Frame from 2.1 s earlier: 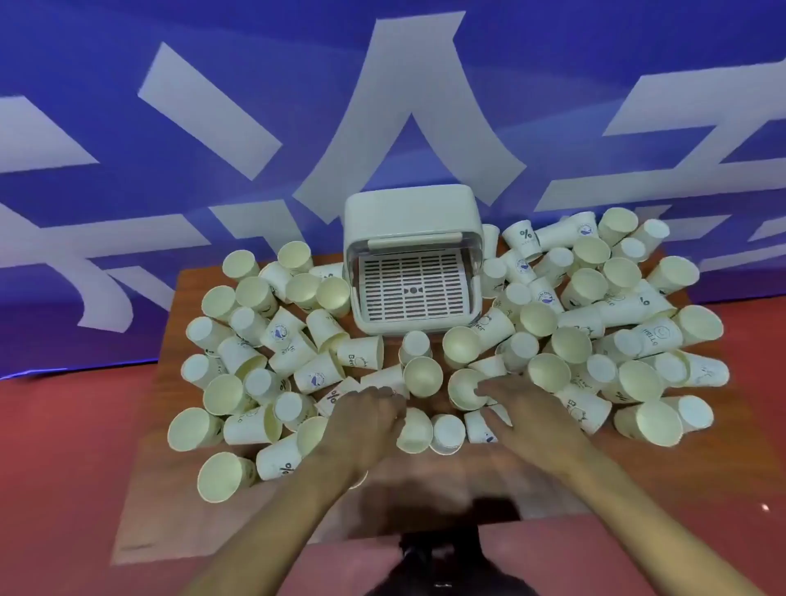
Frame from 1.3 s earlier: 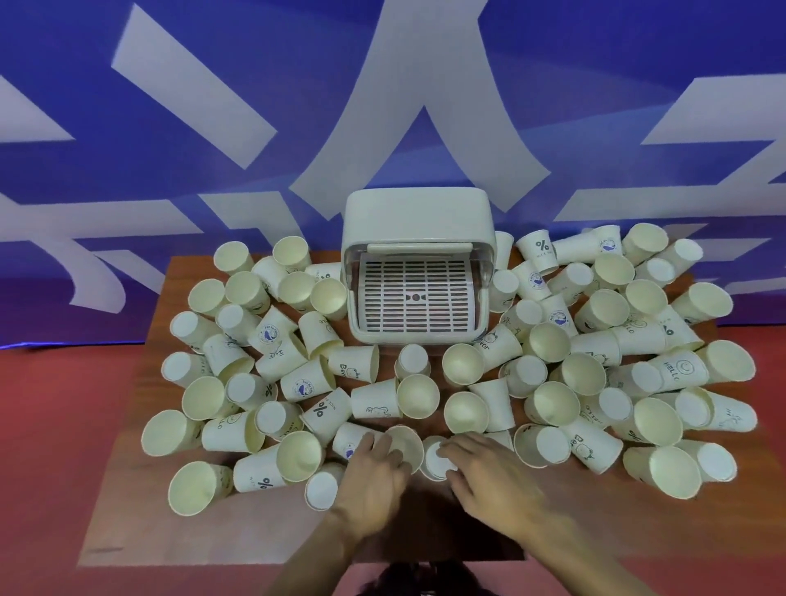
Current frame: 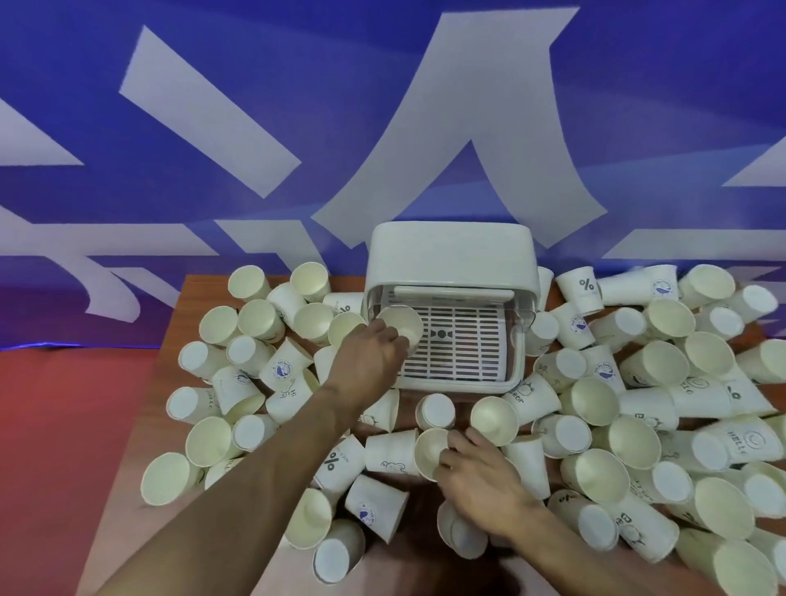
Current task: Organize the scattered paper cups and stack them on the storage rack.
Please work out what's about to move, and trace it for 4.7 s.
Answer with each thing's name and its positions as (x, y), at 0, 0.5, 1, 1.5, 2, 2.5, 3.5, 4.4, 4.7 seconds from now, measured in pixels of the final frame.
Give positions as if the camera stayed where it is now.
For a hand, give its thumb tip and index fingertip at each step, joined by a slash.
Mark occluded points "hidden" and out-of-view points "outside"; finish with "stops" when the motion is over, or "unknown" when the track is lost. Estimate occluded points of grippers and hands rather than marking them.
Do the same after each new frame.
white paper cup: (400, 327) (399, 330) (395, 345) (396, 344) (399, 350) (399, 350) (399, 350) hidden hidden
white paper cup: (432, 452) (451, 330) (438, 342) (443, 349) (437, 353) stops
white paper cup: (733, 565) (733, 565) (733, 565) (733, 565) (733, 565) (733, 565) (746, 592) (514, 379) (398, 343)
white paper cup: (716, 506) (716, 506) (716, 506) (716, 506) (716, 506) (716, 506) (711, 498) (593, 353) (468, 340)
left hand: (393, 359)/(394, 355) (389, 363)/(392, 367) (383, 367)/(393, 369) (406, 370)/(394, 366) (550, 418)/(539, 417) outside outside (509, 418)/(490, 416) (398, 370)/(388, 376)
right hand: (454, 493)/(461, 499) (452, 358)/(449, 355) (440, 361)/(432, 357) (444, 369)/(438, 360) (636, 483)/(628, 471) outside (772, 584)/(761, 569) (607, 401)/(604, 396) (478, 377)/(471, 370)

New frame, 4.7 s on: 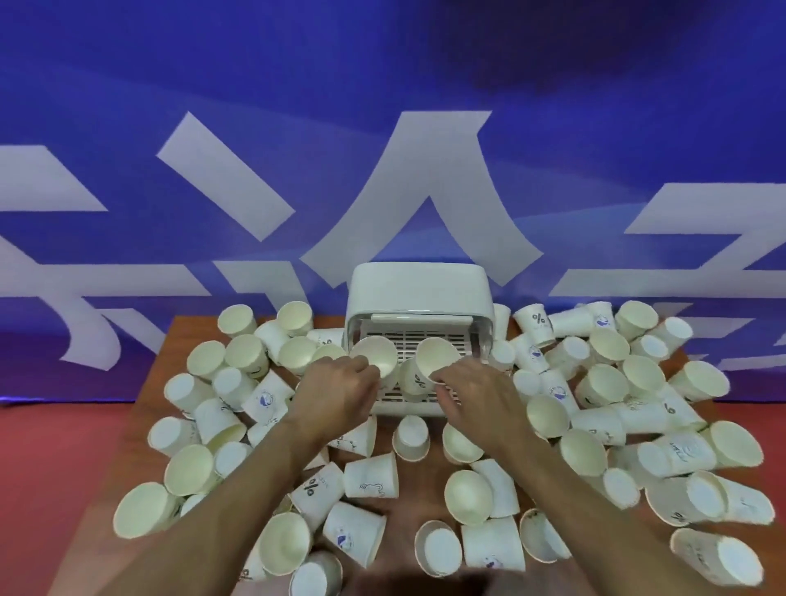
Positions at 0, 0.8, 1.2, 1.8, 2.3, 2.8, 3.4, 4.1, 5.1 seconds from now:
white paper cup: (375, 359) (373, 366) (375, 372) (384, 373) (384, 373) (384, 373) (384, 373) hidden hidden
white paper cup: (436, 359) (418, 371) (414, 376) stops
white paper cup: (602, 385) (602, 385) (602, 385) (602, 385) (602, 385) (601, 383) (622, 377) (374, 367) (369, 358)
white paper cup: (640, 375) (640, 375) (640, 375) (640, 375) (640, 375) (640, 374) (659, 367) (446, 359) (423, 352)
left hand: (375, 382)/(365, 388) (362, 386)/(359, 392) (361, 398)/(363, 401) (380, 393)/(390, 391) (567, 364)/(573, 370) (611, 406)/(604, 397) (605, 396)/(607, 399) (376, 396)/(372, 396) (370, 382)/(367, 386)
right hand: (444, 387)/(438, 381) (431, 396)/(421, 392) (424, 406)/(419, 403) (432, 404)/(430, 399) (682, 374)/(666, 367) (651, 391)/(647, 379) (671, 394)/(672, 390) (455, 396)/(452, 391) (428, 381)/(424, 372)

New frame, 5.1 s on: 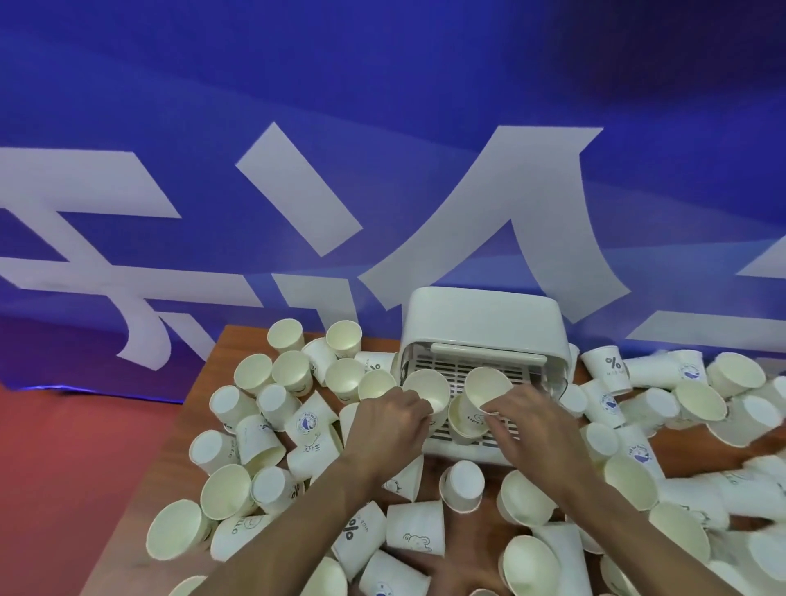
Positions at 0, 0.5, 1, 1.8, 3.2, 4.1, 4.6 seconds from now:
white paper cup: (426, 392) (423, 396) (423, 408) (420, 411) (420, 411) hidden hidden
white paper cup: (485, 391) (477, 391) (472, 401) (466, 417) stops
white paper cup: (324, 579) (324, 579) (324, 579) (324, 579) (327, 581) (427, 396) (434, 377)
white paper cup with line drawing: (415, 527) (415, 527) (415, 527) (415, 527) (419, 524) (507, 433) (486, 393)
left hand: (426, 419)/(422, 422) (420, 414)/(418, 418) (418, 421)/(419, 419) (335, 443)/(339, 445) outside (410, 436)/(401, 435) (425, 412)/(414, 416)
right hand: (491, 425)/(488, 414) (485, 426)/(481, 416) (479, 433)/(475, 425) (449, 454)/(444, 453) (431, 526)/(438, 509) (513, 471)/(501, 457) (492, 418)/(482, 412)

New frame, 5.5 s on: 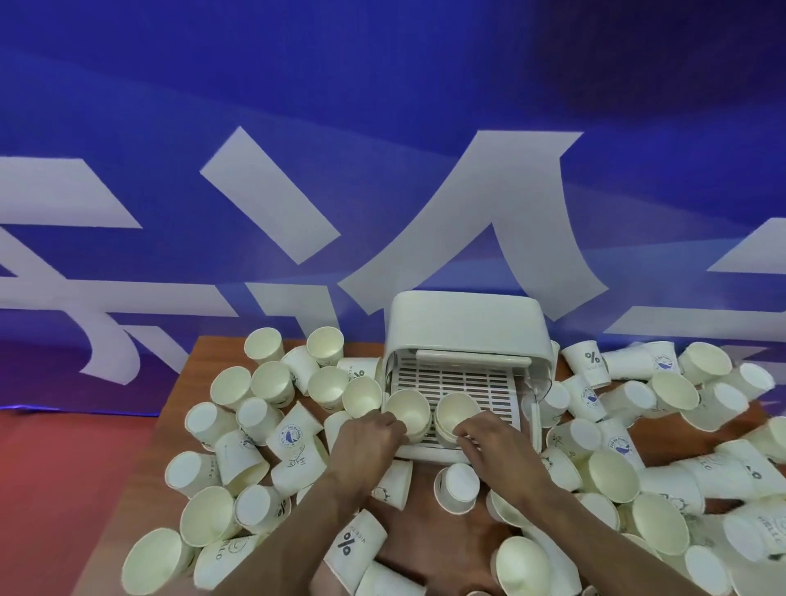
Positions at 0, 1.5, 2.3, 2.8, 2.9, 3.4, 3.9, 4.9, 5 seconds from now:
white paper cup: (704, 364) (704, 364) (704, 364) (708, 360) (707, 358) (738, 351) (755, 353) (402, 393) (408, 393)
white paper cup: (770, 439) (770, 439) (770, 439) (775, 433) (774, 433) outside outside (499, 398) (491, 397)
left hand: (399, 451)/(389, 453) (716, 474)/(713, 457) (773, 384)/(764, 369) (709, 376)/(718, 358) (706, 373)/(711, 359) (726, 363)/(731, 357) (733, 390)/(736, 380) (386, 439)/(382, 439) (394, 433)/(387, 437)
right hand: (461, 438)/(455, 432) outside outside outside/(782, 433) (785, 433)/(782, 437) outside outside (503, 427)/(504, 423) (498, 428)/(499, 424)

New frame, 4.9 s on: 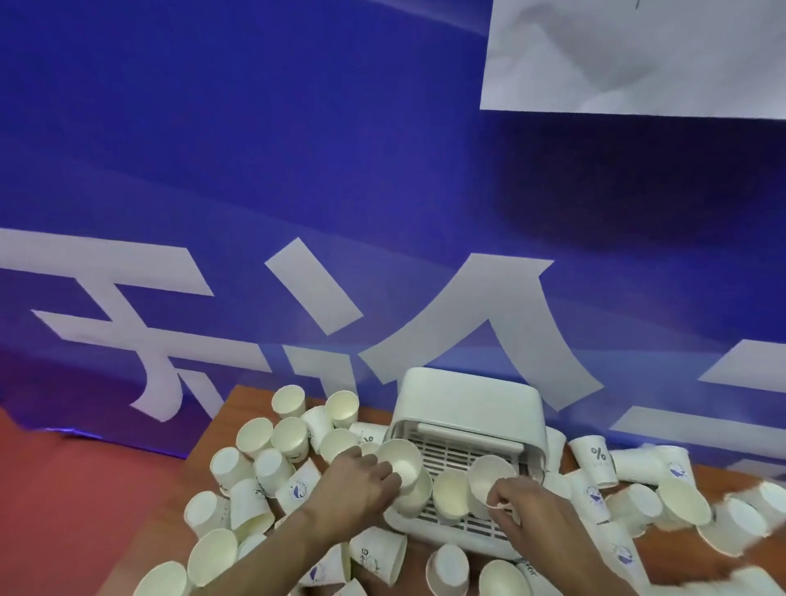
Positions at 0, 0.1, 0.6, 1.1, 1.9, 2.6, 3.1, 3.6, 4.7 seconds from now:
white paper cup: (399, 462) (405, 463) (406, 478) (414, 479) (411, 483) (416, 485) stops
white paper cup: (490, 480) (482, 479) (461, 482) (455, 488) (453, 490) (452, 497) stops
white paper cup: (763, 504) (763, 504) (763, 504) (763, 504) (763, 504) (763, 504) (763, 504) (766, 507) (751, 531)
left hand: (380, 505)/(376, 504) (388, 500)/(381, 503) (392, 516)/(382, 518) (408, 491)/(396, 494) (417, 504)/(411, 490) (606, 492)/(582, 490) (760, 529)/(753, 512) (774, 529)/(767, 499) (778, 539)/(757, 508)
right hand: (488, 509)/(489, 505) (484, 510)/(484, 505) (469, 522)/(463, 515) (464, 520)/(460, 517) (445, 509)/(442, 503) (649, 537)/(637, 530) outside outside (767, 540)/(761, 511)

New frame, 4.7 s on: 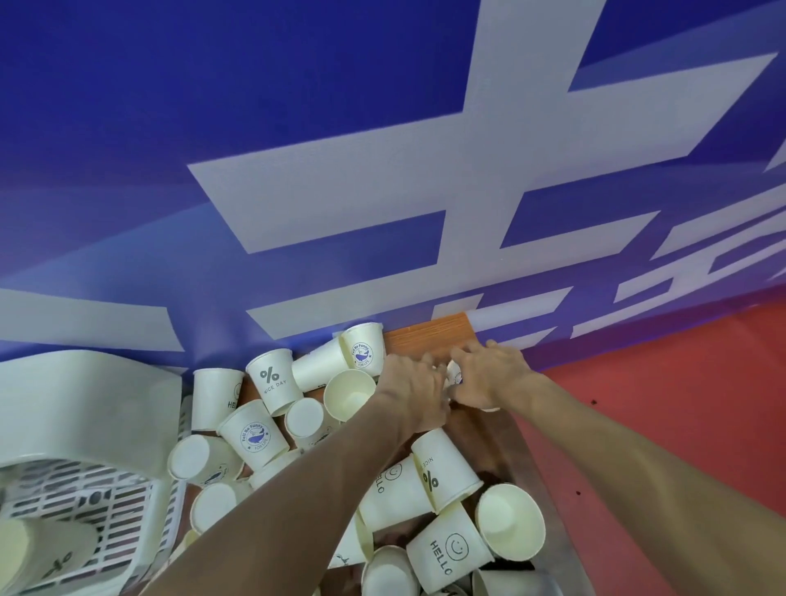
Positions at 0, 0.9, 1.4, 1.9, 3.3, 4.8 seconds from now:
white paper cup: (438, 387) (173, 405) outside outside outside hidden
white paper cup: (457, 375) (317, 368) outside outside outside hidden
left hand: (452, 388)/(442, 358) (138, 488)/(115, 501) outside outside outside outside
right hand: (445, 391)/(452, 356) (276, 400)/(300, 385) outside outside outside outside

